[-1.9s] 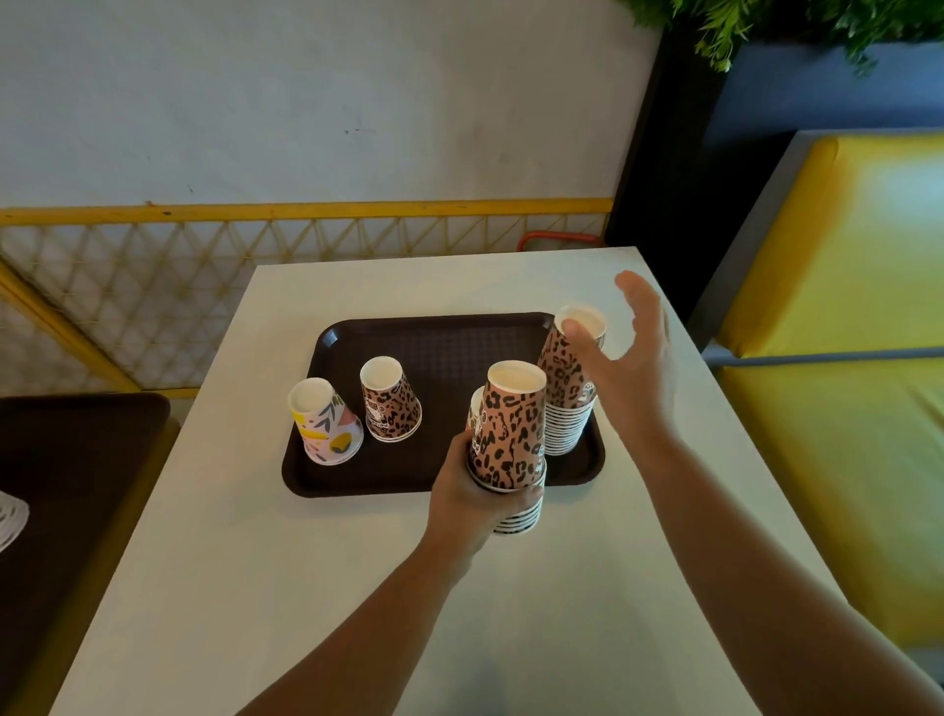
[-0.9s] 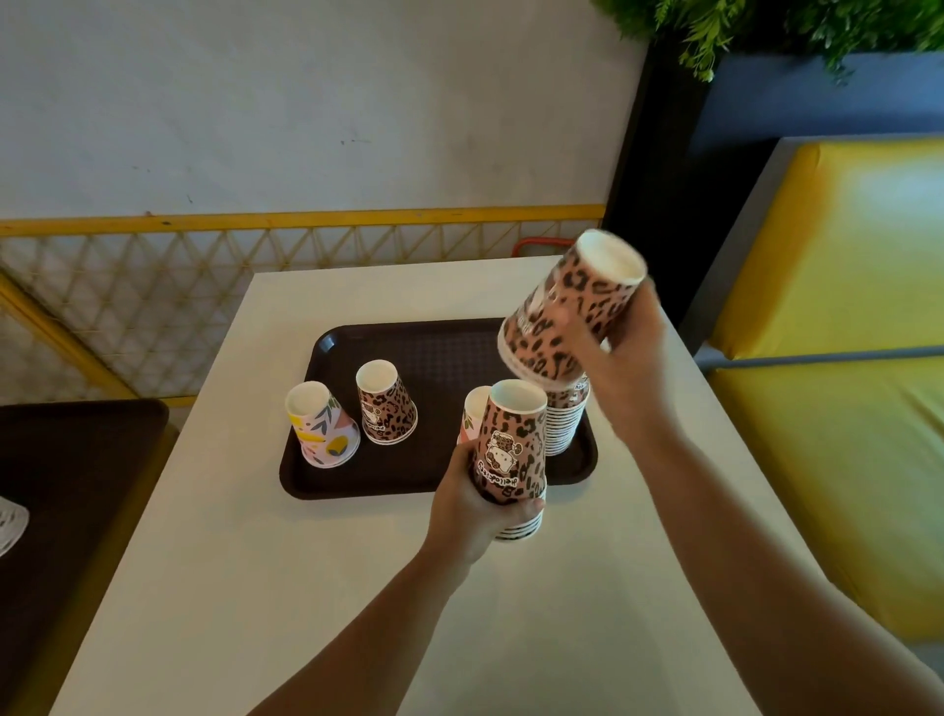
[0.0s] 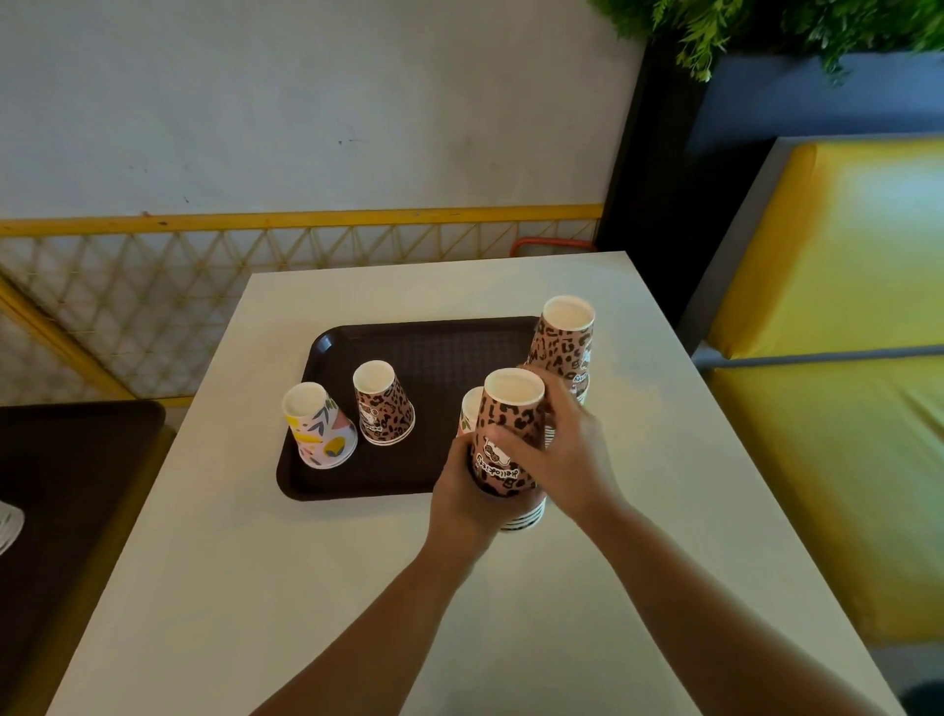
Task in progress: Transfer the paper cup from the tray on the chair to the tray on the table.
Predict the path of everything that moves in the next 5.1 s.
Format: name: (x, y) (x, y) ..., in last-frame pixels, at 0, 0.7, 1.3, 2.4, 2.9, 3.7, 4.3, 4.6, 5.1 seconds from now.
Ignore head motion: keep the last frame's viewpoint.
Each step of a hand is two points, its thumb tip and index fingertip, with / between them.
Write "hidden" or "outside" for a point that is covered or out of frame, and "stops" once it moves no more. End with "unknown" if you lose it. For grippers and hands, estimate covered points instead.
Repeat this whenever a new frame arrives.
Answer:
stack of leopard-print paper cups: (510, 469) (518, 456) (508, 434) (517, 476) (509, 427) (556, 292) (578, 298) (571, 310) (570, 305)
leopard-print paper cup: (509, 430) (560, 316) (556, 331) (556, 331) (556, 331) hidden hidden hidden hidden
leopard-print paper cup: hidden (518, 446) (506, 424) (523, 393) (605, 238) hidden hidden hidden hidden
left hand: (546, 497)/(501, 436) (546, 514)/(499, 440) (538, 494)/(489, 426) (552, 494)/(506, 416) (540, 491)/(494, 429) (577, 369)/(524, 289) (532, 318)/(548, 319) (534, 327)/(542, 325) (462, 339)/(475, 339)
right hand: (483, 428)/(519, 362) (562, 287)/(603, 247) (558, 294)/(621, 250) (507, 384)/(529, 341) (581, 235)/(641, 192) (530, 316)/(574, 250) (536, 321)/(590, 278) (531, 335)/(581, 293) (533, 282)/(602, 221)

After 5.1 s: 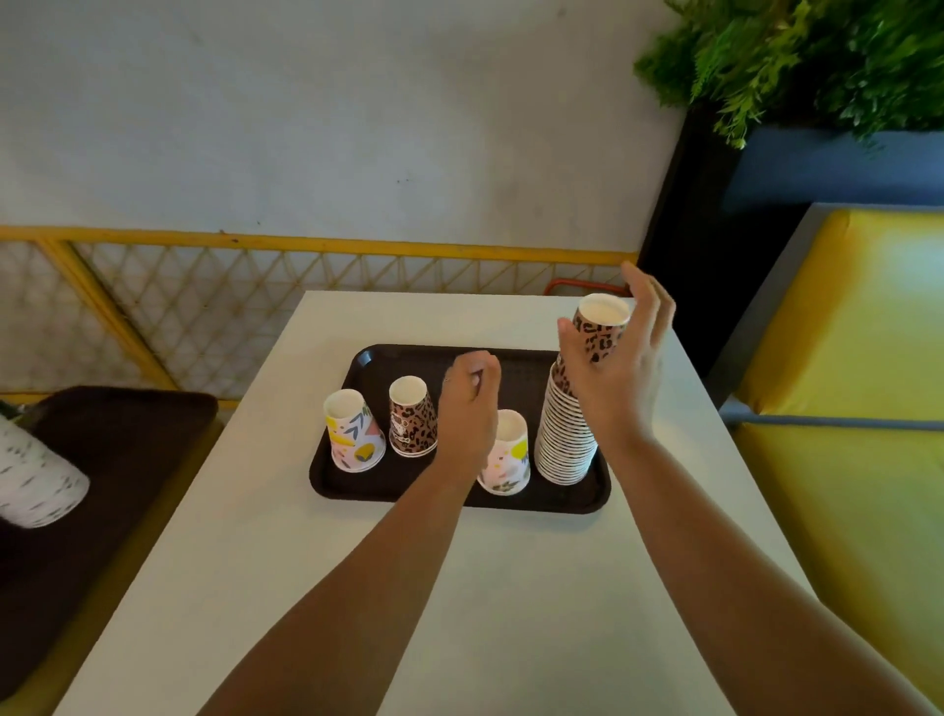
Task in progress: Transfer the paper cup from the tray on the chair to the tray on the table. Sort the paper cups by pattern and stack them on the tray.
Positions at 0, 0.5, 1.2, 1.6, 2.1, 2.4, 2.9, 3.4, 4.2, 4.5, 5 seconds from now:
stack of pink fruit-print paper cups: hidden outside outside outside outside outside outside outside (137, 495) (288, 494) (383, 481)
left hand: (493, 360)/(505, 361) (283, 365)/(246, 338) outside outside outside outside outside outside (123, 637)/(125, 533) (279, 643)/(278, 528) (374, 615)/(363, 504)
right hand: (561, 313)/(627, 266) (347, 334)/(359, 276) outside outside outside outside outside outside outside (152, 478)/(202, 418) (304, 447)/(352, 396)

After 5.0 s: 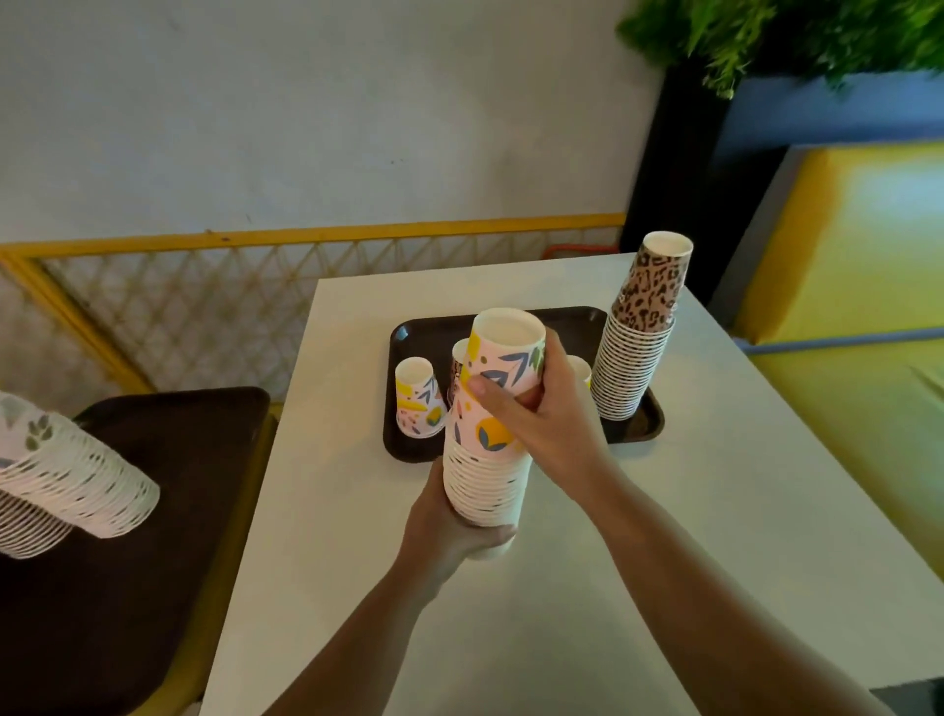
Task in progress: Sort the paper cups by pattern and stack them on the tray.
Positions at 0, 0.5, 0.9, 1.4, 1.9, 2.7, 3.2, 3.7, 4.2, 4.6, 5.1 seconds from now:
stack of pink fruit-print paper cups: (493, 424) (529, 393) (543, 383) (540, 414) (531, 396) (513, 391) (531, 392) (533, 428) (513, 395) (520, 393) (535, 418)
pink fruit-print paper cup: hidden (537, 349) (551, 330) (560, 316) (645, 222) (591, 357) (591, 357) (591, 357) (591, 357) hidden hidden
pink fruit-print paper cup: hidden hidden hidden hidden (541, 346) (520, 341) (552, 324) (584, 287) (608, 288) (601, 341) (601, 341)
pink fruit-print paper cup: hidden hidden hidden hidden hidden hidden hidden hidden (532, 339) (539, 341) (597, 287)
left hand: (520, 536)/(474, 450) (547, 498)/(505, 427) (568, 476)/(521, 413) (574, 468)/(526, 413) (566, 467)/(518, 411) (555, 459)/(505, 409) (564, 467)/(521, 409) (569, 462)/(520, 407) (559, 459)/(507, 406) (561, 463)/(513, 406) (573, 459)/(521, 405)
right hand: (467, 382)/(498, 333) (530, 343)/(548, 301) (543, 336)/(556, 294) (554, 316)/(564, 284) (655, 213)/(667, 207) (555, 348)/(580, 321) (536, 327)/(548, 291) (552, 307)/(564, 269) (594, 307)/(615, 274) (578, 315)/(583, 296) (546, 320)/(557, 286)

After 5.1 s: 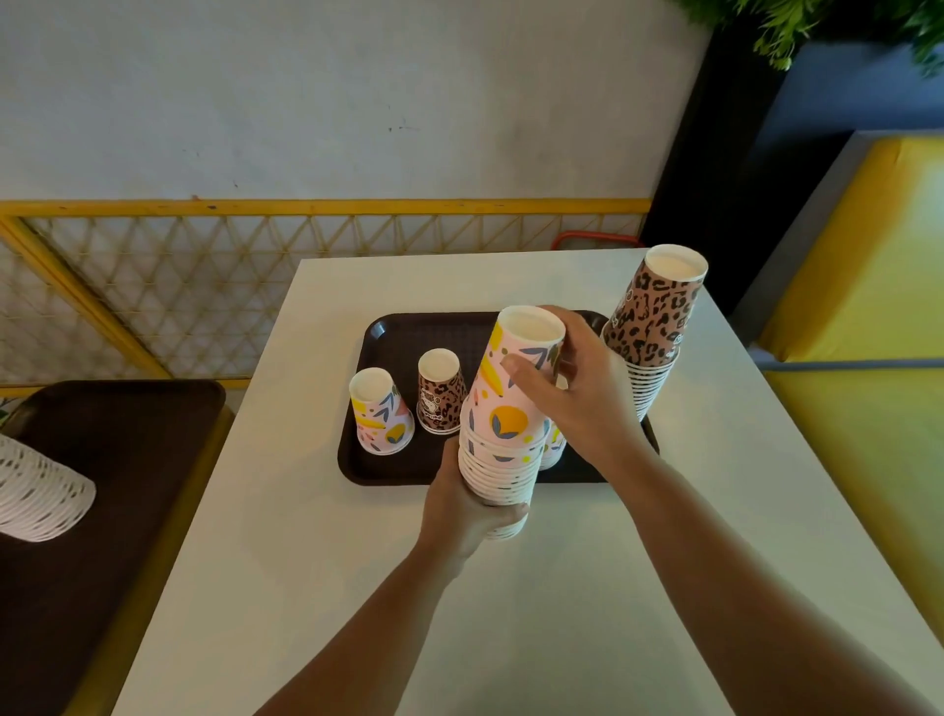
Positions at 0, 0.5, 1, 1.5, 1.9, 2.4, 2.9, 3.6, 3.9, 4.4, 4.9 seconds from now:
stack of pink fruit-print paper cups: (500, 455) (478, 433) (487, 431) (499, 441) (493, 447) (489, 440) (497, 439) (488, 445) (488, 443) (496, 452) (497, 476)
pink fruit-print paper cup: (513, 378) (581, 297) (548, 432) (548, 432) (548, 432) hidden hidden hidden hidden hidden hidden
pink fruit-print paper cup: hidden (480, 400) (490, 398) (507, 389) (557, 311) (548, 390) (547, 449) (547, 449) hidden hidden hidden
pink fruit-print paper cup: hidden hidden hidden hidden (494, 422) (491, 413) (500, 407) (591, 294) (557, 359) (552, 364) hidden
pink fruit-print paper cup: hidden hidden hidden hidden hidden hidden hidden (489, 423) (489, 421) (496, 420) (528, 363)
right hand: (507, 354)/(527, 310) (596, 275)/(632, 247) (536, 351)/(553, 310) (496, 376)/(516, 330) (575, 281)/(581, 268) (536, 358)/(573, 317) (479, 396)/(501, 345) (596, 264)/(633, 242) (535, 352)/(573, 312) (477, 414)/(504, 355) (522, 335)/(552, 295)

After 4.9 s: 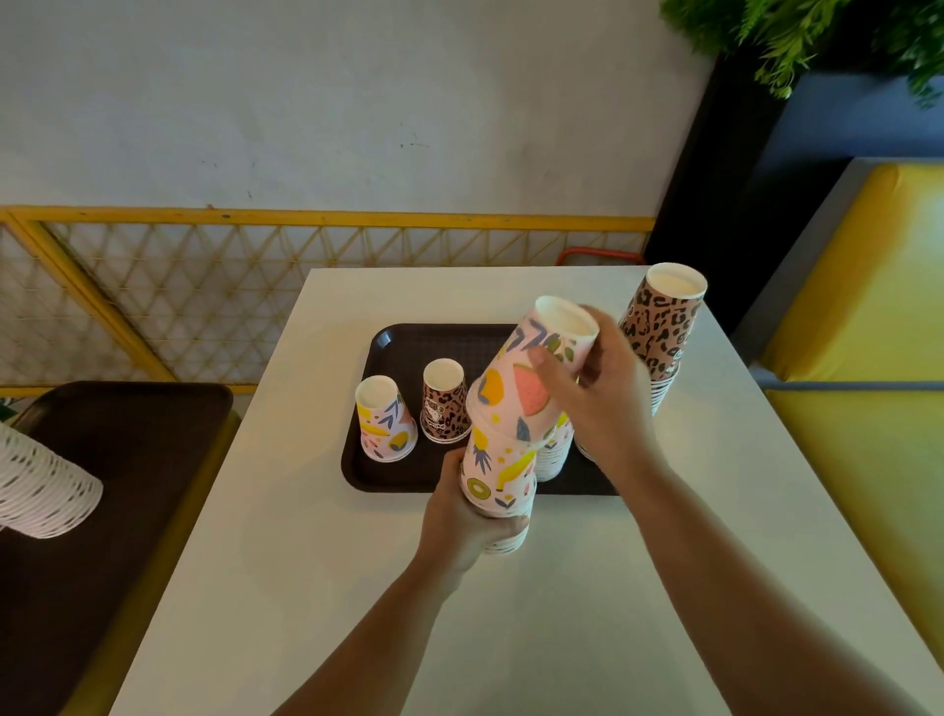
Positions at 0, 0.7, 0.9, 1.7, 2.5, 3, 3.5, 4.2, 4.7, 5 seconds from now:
stack of pink fruit-print paper cups: (499, 484) (495, 458) (499, 458) (495, 457) (505, 457) (501, 472) (507, 486) (497, 440) (504, 439) (501, 479)
pink fruit-print paper cup: (531, 372) (550, 387) (550, 387) (550, 387) hidden hidden hidden hidden hidden hidden
pink fruit-print paper cup: (499, 469) (495, 440) (500, 438) (583, 290) (554, 363) hidden hidden hidden hidden hidden
pink fruit-print paper cup: hidden hidden hidden (497, 442) (507, 430) (526, 367) (514, 401) (561, 360) (558, 349) hidden
pink fruit-print paper cup: hidden hidden hidden hidden hidden hidden hidden (497, 428) (506, 418) (513, 392)
left hand: (533, 527)/(489, 458) (526, 518)/(480, 450) (528, 517)/(484, 449) (524, 511)/(479, 447) (539, 502)/(487, 432) (539, 508)/(487, 440) (545, 512)/(490, 429) (531, 496)/(480, 427) (542, 498)/(490, 415) (533, 505)/(484, 428)
right hand: (526, 346)/(555, 308) (526, 374)/(565, 324) (481, 424)/(516, 364) (572, 269)/(625, 232) (479, 423)/(519, 361) (506, 347)/(542, 302) (491, 381)/(519, 336) (538, 325)/(587, 273) (479, 408)/(515, 340) (504, 368)/(533, 303)

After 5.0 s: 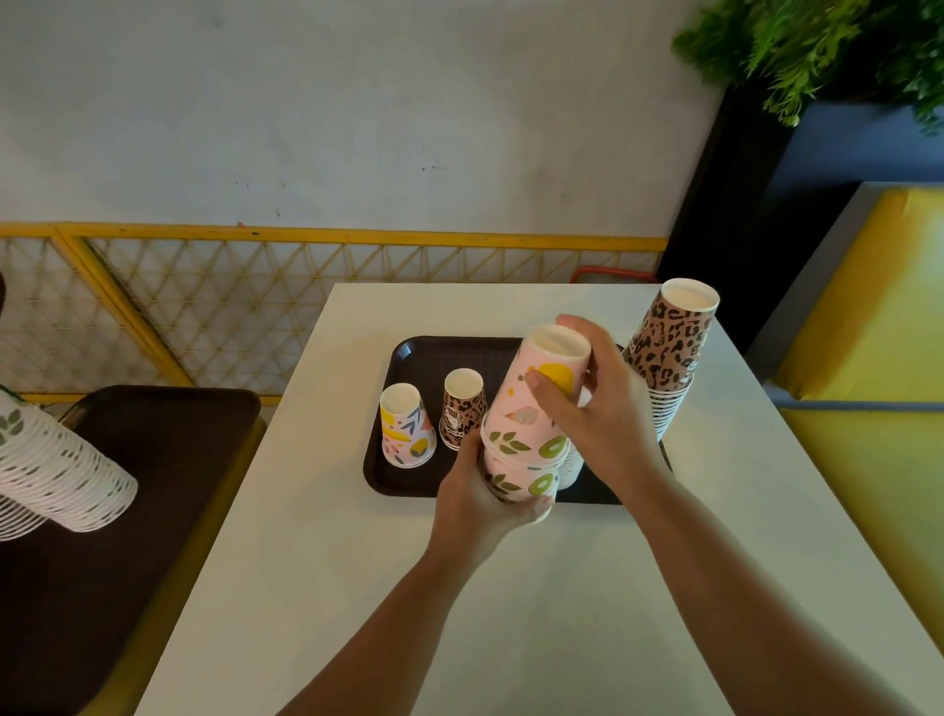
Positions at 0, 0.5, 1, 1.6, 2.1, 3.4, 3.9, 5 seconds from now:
stack of pink fruit-print paper cups: (521, 481) (520, 435) (527, 437) (526, 461) (521, 426) (586, 323) (578, 346) (551, 356)
pink fruit-print paper cup: (535, 396) (598, 306) (583, 348) hidden hidden hidden hidden hidden
pink fruit-print paper cup: hidden (520, 429) (531, 408) (552, 362) (592, 316) (562, 393) hidden hidden
left hand: (552, 507)/(505, 433) (546, 499)/(499, 431) (562, 478)/(512, 411) (558, 499)/(512, 429) (548, 488)/(505, 425) (527, 333)/(527, 324) (531, 361)/(555, 363) (147, 441)/(74, 415)
right hand: (528, 372)/(555, 313) (587, 287)/(637, 240) (498, 411)/(545, 348) (533, 351)/(565, 311) (562, 312)/(612, 271) (549, 336)/(603, 296) (539, 366)/(589, 327) (194, 433)/(205, 353)

